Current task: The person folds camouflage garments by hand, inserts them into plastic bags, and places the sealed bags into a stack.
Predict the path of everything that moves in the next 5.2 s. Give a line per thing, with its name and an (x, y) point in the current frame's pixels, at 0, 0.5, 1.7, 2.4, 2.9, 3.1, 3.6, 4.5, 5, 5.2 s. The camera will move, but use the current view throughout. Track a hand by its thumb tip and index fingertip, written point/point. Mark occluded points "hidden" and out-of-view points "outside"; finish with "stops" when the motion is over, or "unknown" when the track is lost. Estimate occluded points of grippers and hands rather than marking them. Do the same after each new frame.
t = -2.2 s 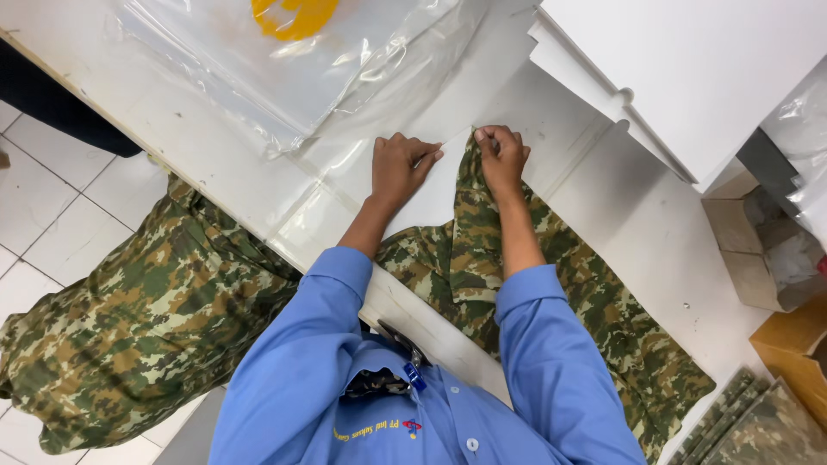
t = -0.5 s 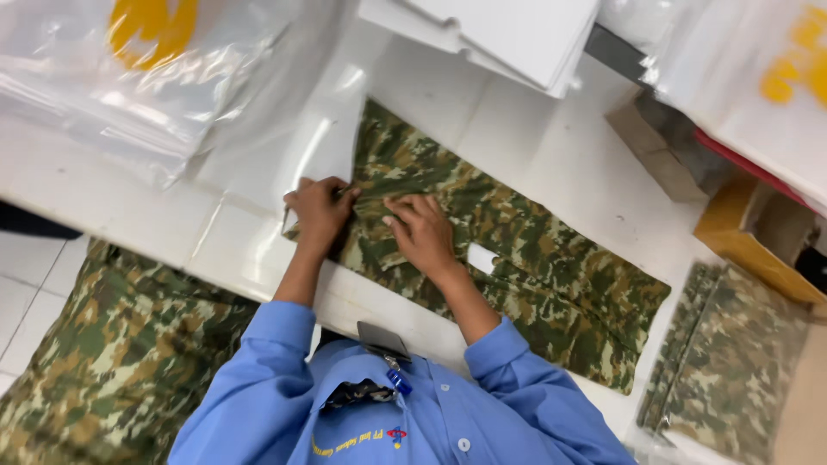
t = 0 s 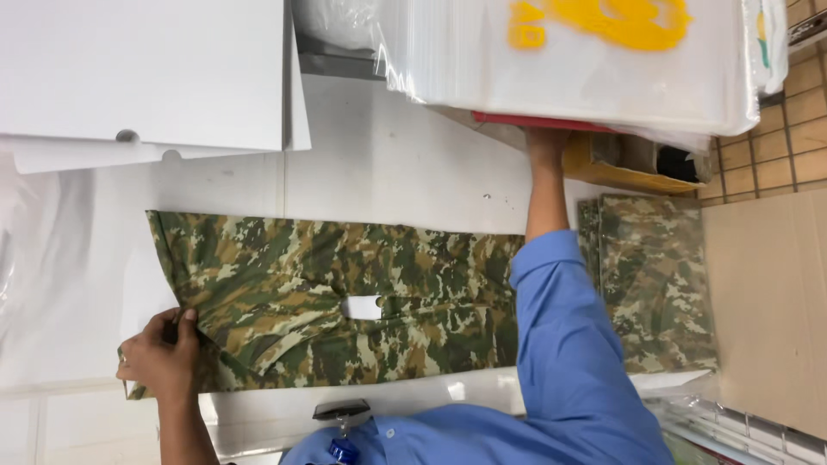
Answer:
camouflage shirt folded around a white card: (355, 300) (353, 300) (341, 308) (327, 312) (327, 312) (327, 316) (346, 308) (351, 318) (245, 306) (270, 292)
small clear plastic clip: hidden hidden hidden (139, 346) (147, 340) (146, 342) (172, 336) (172, 336) hidden hidden
left hand: (192, 312)/(182, 314) (190, 314)/(181, 315) (158, 331)/(158, 328) (165, 338)/(139, 329) (168, 339)/(125, 333) (165, 338)/(132, 338) (176, 340)/(152, 344) (265, 395)/(231, 364) (134, 412)/(140, 397) (138, 357)/(141, 354)
right hand: (544, 111)/(536, 102) (533, 97)/(557, 78) (541, 103)/(550, 99) (153, 323)/(144, 328) (151, 330)/(145, 324) (154, 327)/(146, 329) (292, 279)/(250, 281) (482, 308)/(509, 269) (197, 283)/(210, 232) (315, 292)/(326, 271)

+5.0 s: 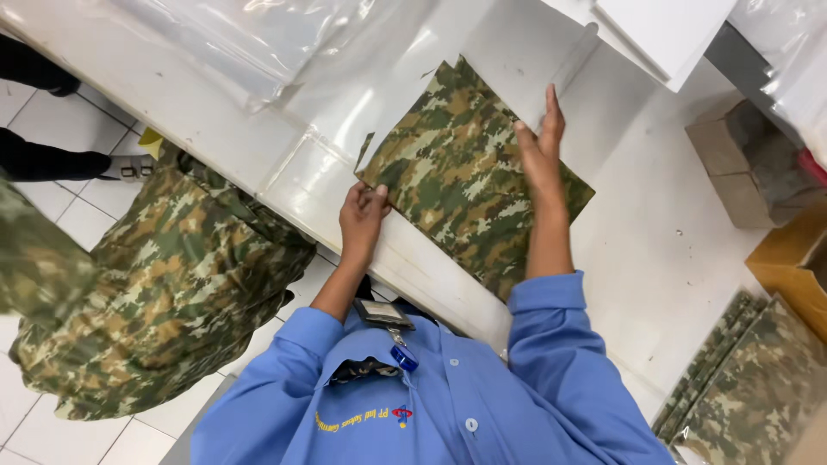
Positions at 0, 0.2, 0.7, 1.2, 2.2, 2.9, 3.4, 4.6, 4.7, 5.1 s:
camouflage shirt folded around a white card: (468, 174) (474, 180) (492, 205) (494, 203) (568, 185) stops
clear plastic bag with yellow emblem: hidden hidden hidden hidden outside outside (741, 214) (563, 238) (579, 247) (624, 270)
left hand: (380, 188)/(372, 183) (398, 154)/(393, 153) (462, 101)/(455, 105) (460, 100)/(456, 89) (517, 213)/(504, 205) (826, 227)/(813, 205) (647, 183)/(658, 146) (560, 262)/(617, 237) (597, 271)/(690, 248) (671, 208)/(689, 222)
right hand: (512, 126)/(547, 96) (538, 200)/(553, 191) (569, 116)/(572, 118) (554, 135)/(608, 129) (729, 208)/(728, 205) outside (826, 267)/outside (653, 292)/(652, 282) (661, 291)/(653, 281) (686, 320)/(696, 318)

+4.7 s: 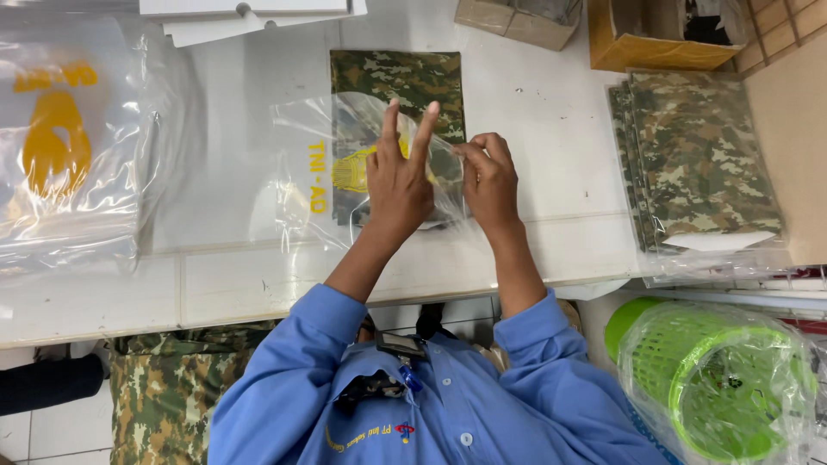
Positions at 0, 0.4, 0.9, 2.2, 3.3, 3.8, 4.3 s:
camouflage shirt folded around a white card: (398, 136) (398, 136) (398, 136) (400, 187) (375, 174) (398, 173) (410, 168)
clear plastic bag with yellow emblem: (368, 174) (439, 161) (520, 13) (440, 60) (401, 63) (431, 65) (441, 45)
left hand: (412, 178)/(425, 112) (420, 95)/(441, 93) (383, 102)/(401, 81) (343, 92)/(327, 79) (332, 90)/(328, 90) (359, 100)/(342, 95) (348, 113)/(349, 105)
right hand: (471, 153)/(457, 151) (535, 154)/(544, 147) (514, 112)/(515, 104) (458, 117)/(460, 122) (332, 79)/(332, 76) (352, 72)/(353, 79) (441, 90)/(449, 77)

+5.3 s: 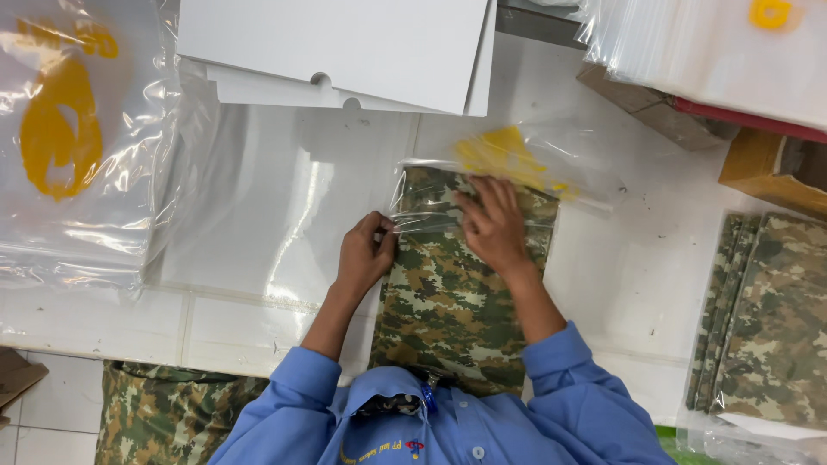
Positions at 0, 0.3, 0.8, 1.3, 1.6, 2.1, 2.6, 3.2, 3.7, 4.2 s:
camouflage shirt folded around a white card: (463, 278) (470, 278) (479, 293) (474, 309) (470, 266) (469, 299) (466, 299) (470, 289) (465, 302) (495, 306)
clear plastic bag with yellow emblem: (498, 174) (522, 181) (523, 186) (494, 237) (483, 192) (474, 250) (469, 273) (472, 274) (464, 309) (492, 312)
left hand: (396, 229)/(392, 228) (404, 228)/(397, 223) (408, 234)/(409, 226) (388, 291)/(392, 285) (388, 255)/(389, 249) (379, 330)/(381, 323) (364, 394)/(373, 378) (360, 397)/(369, 382) (348, 417)/(349, 414) (432, 327)/(404, 294)
right hand: (470, 211)/(456, 199) (556, 241)/(564, 238) (568, 266)/(570, 257) (556, 309)/(554, 305) (557, 255)/(555, 250) (544, 345)/(542, 342) (530, 412)/(528, 408) (523, 417)/(518, 408) (536, 422)/(537, 423) (537, 372)/(557, 344)

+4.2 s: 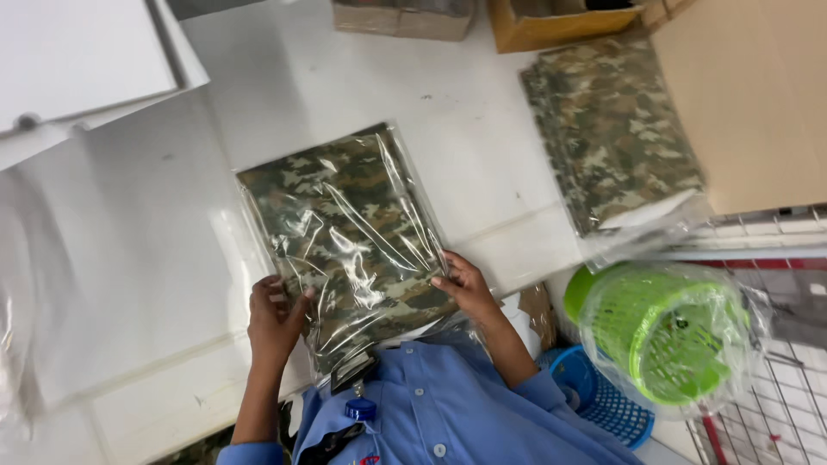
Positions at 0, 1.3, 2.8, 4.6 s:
camouflage shirt folded around a white card: (349, 239) (622, 139) stops
clear plastic bag with yellow emblem: (349, 245) (623, 146) stops
camouflage shirt: outside outside outside (635, 246)
left hand: (316, 290)/(281, 278) (432, 360)/(439, 345) outside (371, 48)/(349, 81)
right hand: (434, 279)/(441, 248) (442, 224)/(451, 194) outside (771, 439)/(745, 435)

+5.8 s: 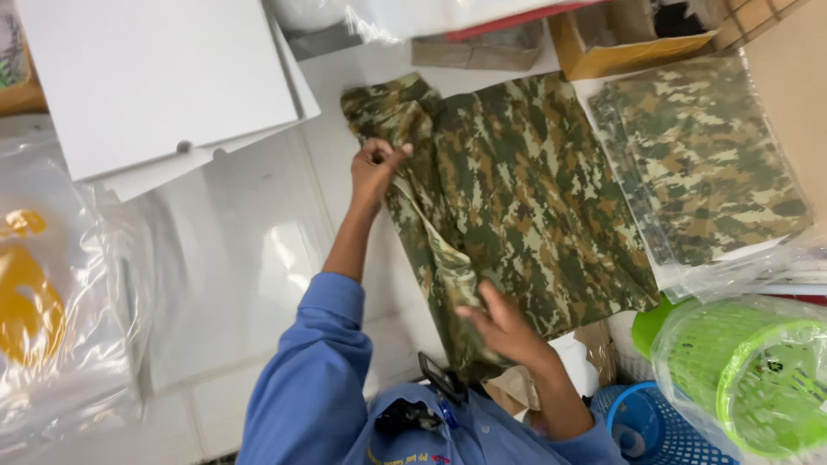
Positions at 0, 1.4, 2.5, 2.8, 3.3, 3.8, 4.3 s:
camouflage shirt: (510, 213) (435, 222) (435, 232) (413, 231) stops
white notched cardboard sheet: (155, 75) (155, 75) (155, 75) (155, 75) (155, 75) (157, 43) (136, 34)
left hand: (405, 147)/(391, 154) (319, 353)/(300, 329) (261, 159)/(236, 152) (342, 232)/(298, 206) (367, 308)/(346, 278) (349, 334)/(325, 308) (347, 335)/(325, 308)
right hand: (462, 316)/(466, 278) (546, 215)/(548, 184) (489, 94)/(503, 74) (536, 139)/(545, 115) (250, 100)/(230, 70) (263, 106)/(244, 76) (247, 43)/(230, 55)

